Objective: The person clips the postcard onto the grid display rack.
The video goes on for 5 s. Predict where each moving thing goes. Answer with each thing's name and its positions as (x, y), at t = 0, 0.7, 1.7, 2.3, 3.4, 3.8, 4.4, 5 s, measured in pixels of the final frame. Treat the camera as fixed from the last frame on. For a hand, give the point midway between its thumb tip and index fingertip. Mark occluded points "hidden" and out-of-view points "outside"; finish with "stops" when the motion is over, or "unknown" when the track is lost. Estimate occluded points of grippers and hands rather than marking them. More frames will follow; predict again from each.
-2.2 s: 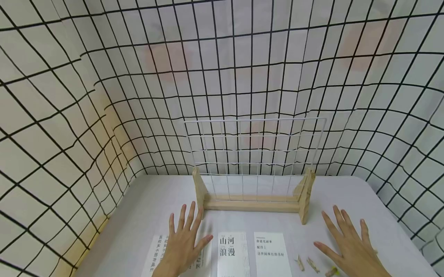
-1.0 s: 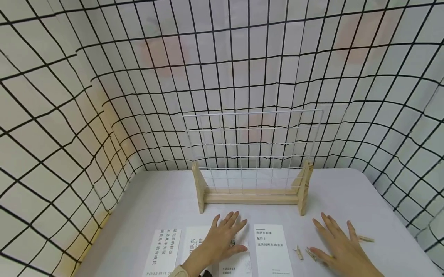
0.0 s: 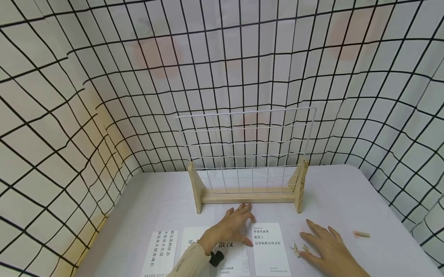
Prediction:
white postcard with three lines of small text: (271, 249) (272, 251) (274, 253) (271, 249) (243, 219) (228, 184) (214, 149) (211, 149)
wooden clip with white decoration: (296, 250) (296, 250) hidden (297, 244) (282, 224) (281, 222) (274, 226) (274, 229)
left hand: (256, 233) (258, 237) (263, 236) (257, 230) (232, 198) (216, 167) (202, 137) (200, 133)
right hand: (302, 244) (295, 248) (297, 247) (296, 245) (288, 223) (286, 223) (279, 226) (278, 228)

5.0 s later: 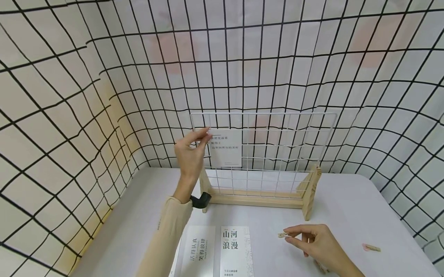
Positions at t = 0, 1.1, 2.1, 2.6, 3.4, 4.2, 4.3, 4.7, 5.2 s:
wooden clip with white decoration: (283, 235) (275, 190) (235, 126) (233, 129) stops
left hand: (213, 132) (215, 130) (215, 130) (215, 130) (215, 130) (213, 131) (212, 132) (206, 144) (213, 185)
right hand: (287, 235) (280, 192) (239, 127) (237, 127) (237, 125) (236, 125) (237, 123) (249, 128) (280, 170)

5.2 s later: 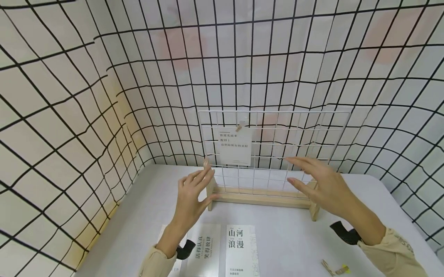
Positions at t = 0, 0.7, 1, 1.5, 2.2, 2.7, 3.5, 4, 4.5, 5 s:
white postcard with large 山河浪漫 characters: (241, 251) (241, 251) (241, 251) (241, 251) (241, 251) (242, 252) (243, 251) (245, 250) (248, 249) (253, 251)
wooden clip with pink decoration: (327, 268) (327, 268) (327, 268) (327, 268) (323, 267) (322, 262) (326, 254) (324, 255) (321, 254) (321, 252)
left hand: (220, 184) (237, 223) (239, 232) (239, 236) (238, 238) (238, 235) (240, 227) (240, 224) (244, 221) (248, 222)
right hand: (290, 170) (322, 224) (324, 246) (323, 257) (321, 265) (320, 259) (324, 251) (324, 252) (321, 250) (321, 248)

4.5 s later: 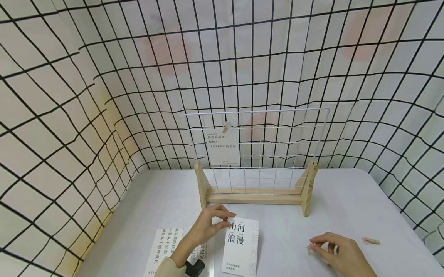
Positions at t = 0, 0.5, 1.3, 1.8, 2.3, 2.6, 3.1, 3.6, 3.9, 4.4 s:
white postcard with large 山河浪漫 characters: (241, 247) (245, 248) (255, 217) (271, 179) (278, 151) (277, 147) stops
wooden clip with pink decoration: (311, 247) (310, 246) (305, 224) (305, 224) (304, 226) (304, 227) (303, 219) (300, 142) (290, 125) (287, 125)
left hand: (236, 220) (240, 221) (250, 199) (264, 164) (270, 137) (269, 132) (269, 129) stops
right hand: (312, 244) (311, 242) (309, 226) (308, 226) (306, 229) (306, 228) (307, 218) (305, 147) (297, 127) (292, 125)

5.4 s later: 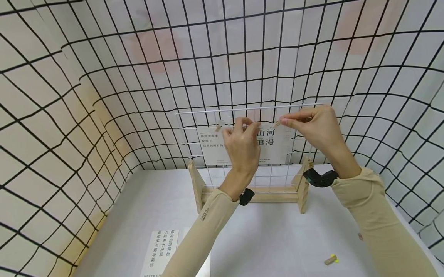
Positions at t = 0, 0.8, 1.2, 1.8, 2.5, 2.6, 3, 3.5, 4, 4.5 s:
left hand: (261, 125) (262, 124) (263, 124) (262, 124) (246, 142) (238, 155) (197, 200) (190, 228) (185, 235) (188, 235)
right hand: (284, 120) (284, 121) (284, 121) (284, 121) (297, 124) (302, 128) (315, 176) (320, 226) (327, 237) (328, 252)

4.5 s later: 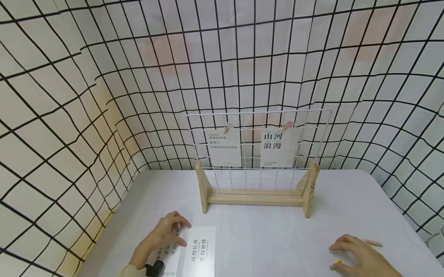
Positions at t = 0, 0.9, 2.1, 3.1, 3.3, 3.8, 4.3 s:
white postcard with sideways 活得认真 text: (198, 252) (200, 255) (204, 249) (208, 243) (209, 243) stops
left hand: (193, 235) (196, 237) (205, 222) (208, 215) (209, 218) (213, 225) (211, 223)

